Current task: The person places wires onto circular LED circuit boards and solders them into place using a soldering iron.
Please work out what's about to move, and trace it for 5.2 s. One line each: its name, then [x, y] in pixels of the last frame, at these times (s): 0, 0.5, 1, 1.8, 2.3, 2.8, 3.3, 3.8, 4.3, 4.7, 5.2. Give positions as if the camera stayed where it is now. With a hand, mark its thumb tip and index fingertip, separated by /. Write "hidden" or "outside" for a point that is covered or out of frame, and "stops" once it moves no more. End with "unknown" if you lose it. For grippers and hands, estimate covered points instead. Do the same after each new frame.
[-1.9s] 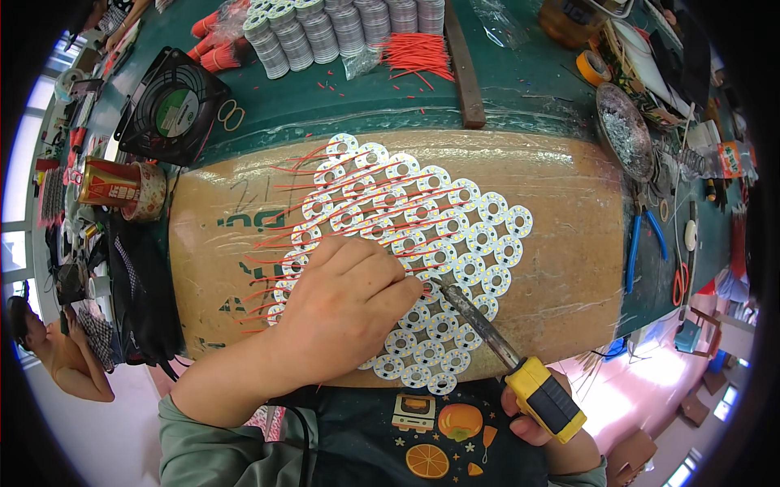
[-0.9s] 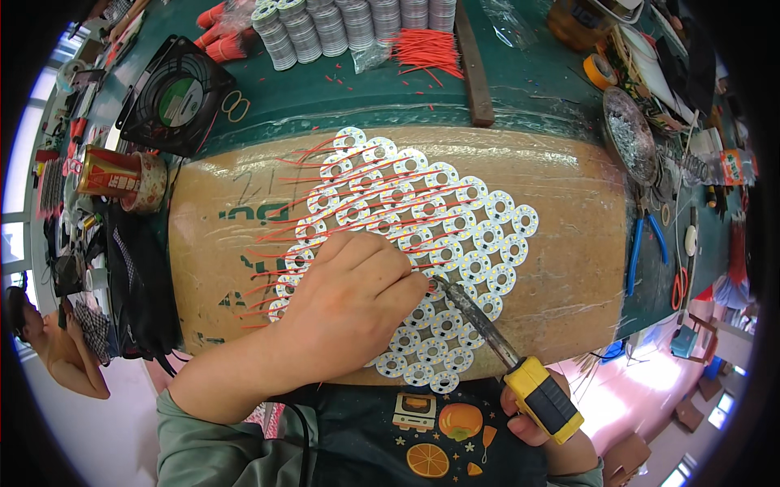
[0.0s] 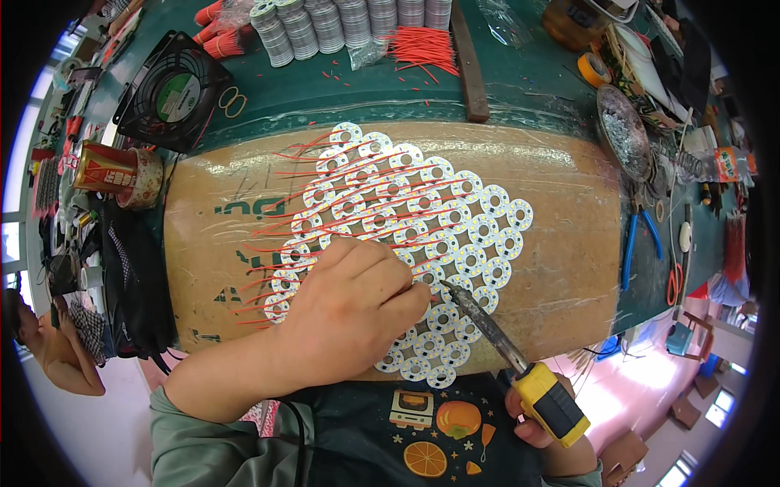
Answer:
yellow soldering gun: [533, 384] [529, 383] [530, 381] [533, 378] [534, 372] [534, 370] [532, 369] [538, 370] [544, 382] [520, 394] [513, 395]
left hand: [400, 310]/[421, 295] [401, 306]/[416, 293] [401, 306]/[416, 293] [400, 305]/[415, 294] [399, 303]/[415, 293] [400, 302]/[416, 292] [399, 303]/[415, 295] [400, 302]/[415, 294] [395, 305]/[411, 296] [377, 338]/[402, 322] [387, 330]/[401, 308]
right hand: [503, 437]/[503, 391] [500, 434]/[500, 390] [501, 429]/[509, 397] [507, 430]/[516, 416] [508, 429]/[518, 416] [507, 427]/[519, 416] [506, 428]/[519, 417] [510, 428]/[521, 417] [512, 436]/[518, 419] [488, 445]/[490, 417] [481, 445]/[481, 403]

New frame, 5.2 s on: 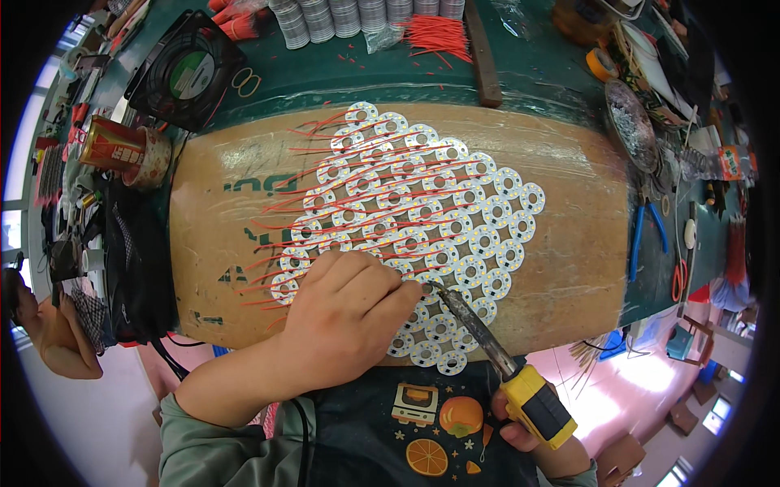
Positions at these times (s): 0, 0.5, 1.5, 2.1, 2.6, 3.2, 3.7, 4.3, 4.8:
yellow soldering gun: [522, 385] [523, 383] [533, 388] [529, 395] [526, 392] [529, 386] [575, 362] [608, 274] [602, 265]
panel of white circular LED boards: [413, 220] [413, 220] [413, 220] [413, 220] [413, 220] [413, 220] [413, 220] [418, 199] [417, 203]
left hand: [398, 313]/[413, 289] [394, 307]/[414, 290] [395, 304]/[415, 291] [402, 326]/[423, 308] [401, 321]/[422, 305] [401, 324]/[421, 305] [412, 328]/[429, 289] [410, 241]/[408, 192] [420, 44]/[420, 44]
right hand: [489, 436]/[488, 393] [485, 432]/[494, 399] [495, 437]/[496, 401] [495, 443]/[495, 404] [496, 441]/[495, 400] [497, 435]/[502, 414] [539, 419]/[533, 394] [588, 346]/[568, 276] [583, 341]/[564, 271]

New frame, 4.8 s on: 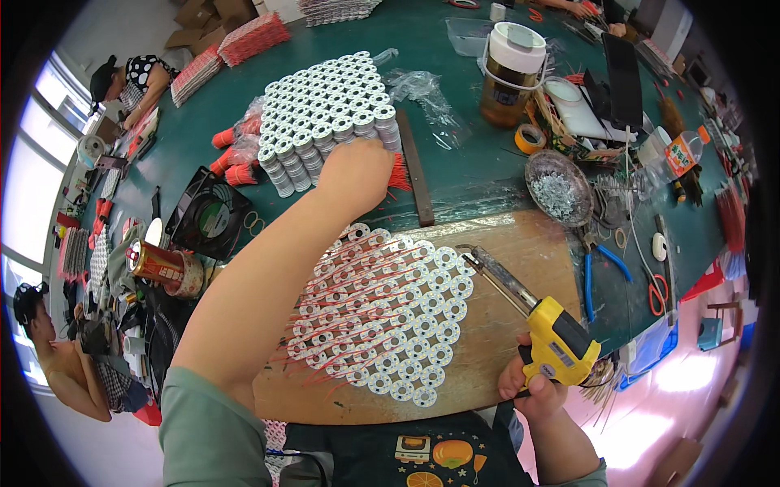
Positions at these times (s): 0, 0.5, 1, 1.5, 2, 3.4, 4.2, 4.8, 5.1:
yellow soldering gun: [546, 319] [545, 319] [546, 313] [545, 312] [539, 310] [515, 416] [500, 424] stops
bunch of red wires: hidden hidden hidden [385, 167] [380, 165] [390, 377] [392, 364] stops
left hand: [378, 173]/[378, 172] [381, 177]/[378, 171] [380, 171]/[377, 168] [374, 178]/[378, 174] [360, 174]/[363, 167] [370, 389]/[382, 372] [371, 379]/[383, 361] stops
right hand: [534, 384]/[518, 331] [533, 384]/[516, 332] [534, 381]/[518, 328] [532, 381]/[516, 327] [526, 378]/[516, 326] [489, 465]/[489, 441] [472, 470]/[473, 442] stops

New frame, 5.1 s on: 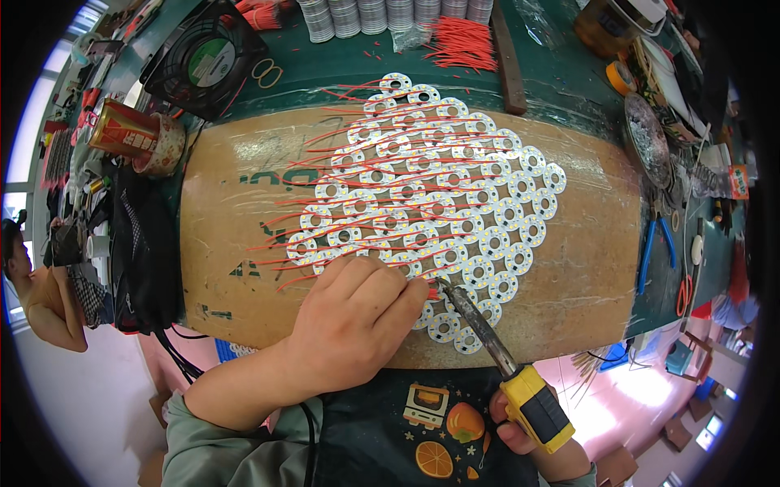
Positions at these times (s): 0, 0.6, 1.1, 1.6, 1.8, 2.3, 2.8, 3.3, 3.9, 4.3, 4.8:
yellow soldering gun: [522, 387] [525, 386] [539, 398] [532, 399] [529, 397] [529, 396] [537, 400] [518, 403] stops
bunch of red wires: [431, 292] [433, 292] [435, 309] [436, 309] [436, 307] [438, 308] [426, 317] [415, 324] stops
left hand: [394, 305]/[422, 285] [396, 305]/[423, 285] [398, 321]/[423, 299] [405, 324]/[428, 298] [408, 324]/[428, 298] [408, 324]/[427, 300] [394, 328]/[416, 302] [377, 344]/[406, 315] [387, 338]/[405, 311] stops
right hand: [486, 432]/[488, 398] [487, 433]/[492, 406] [495, 446]/[503, 418] [492, 446]/[498, 410] [493, 444]/[497, 408] [493, 440]/[497, 407] [496, 447]/[504, 418] [493, 450]/[497, 419] [490, 451]/[489, 417] [492, 448]/[494, 418] [485, 451]/[495, 418]

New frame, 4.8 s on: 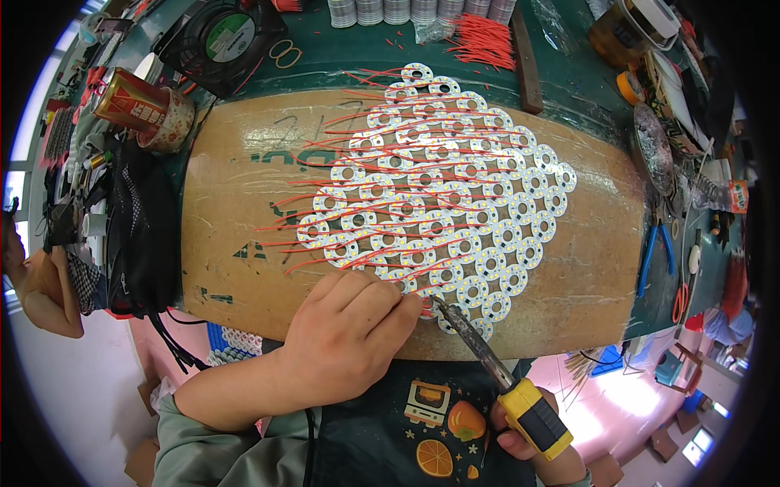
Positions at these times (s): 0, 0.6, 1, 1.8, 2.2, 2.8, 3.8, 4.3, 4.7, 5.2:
yellow soldering gun: [518, 398] [530, 403] [525, 403] [521, 403] [524, 404] [526, 404] [533, 408] [530, 408] stops
bunch of red wires: [425, 309] [425, 321] [429, 322] [429, 321] [429, 321] [428, 321] [451, 323] stops
left hand: [396, 326]/[414, 300] [397, 333]/[412, 308] [396, 335]/[419, 315] unknown
right hand: [487, 446]/[496, 413] [492, 450]/[501, 401] [493, 448]/[505, 420] [489, 448]/[501, 417] [491, 450]/[502, 417] [490, 452]/[498, 409] [499, 450]/[505, 412] [498, 449]/[511, 424] stops

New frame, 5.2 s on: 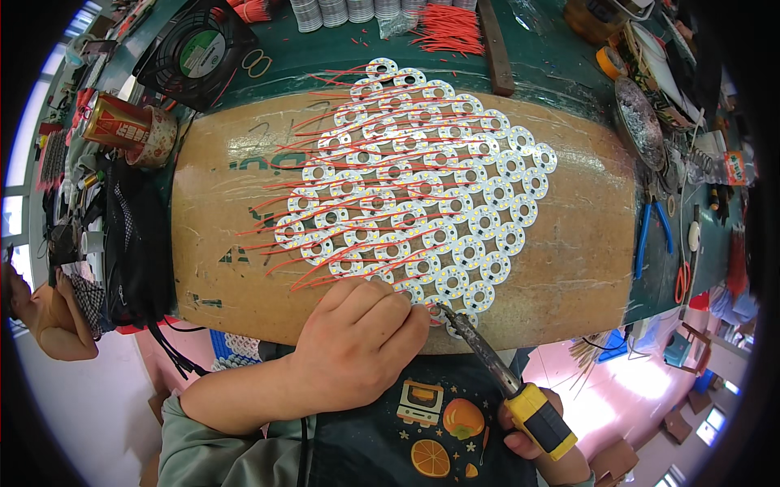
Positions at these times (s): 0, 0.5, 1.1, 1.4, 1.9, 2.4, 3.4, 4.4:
bunch of red wires: [433, 317] [433, 317] [423, 316] [391, 338] [432, 331] stops
left hand: [404, 330]/[423, 314] [405, 328]/[422, 314] [386, 331]/[411, 313] [354, 344]/[380, 329] [399, 342]/[424, 324] unknown
right hand: [492, 446]/[505, 416] [492, 446]/[505, 416] [497, 450]/[510, 412] [497, 452]/[510, 416] [501, 450]/[518, 432] [496, 449]/[515, 432] [501, 449]/[513, 431] [500, 450]/[510, 429]

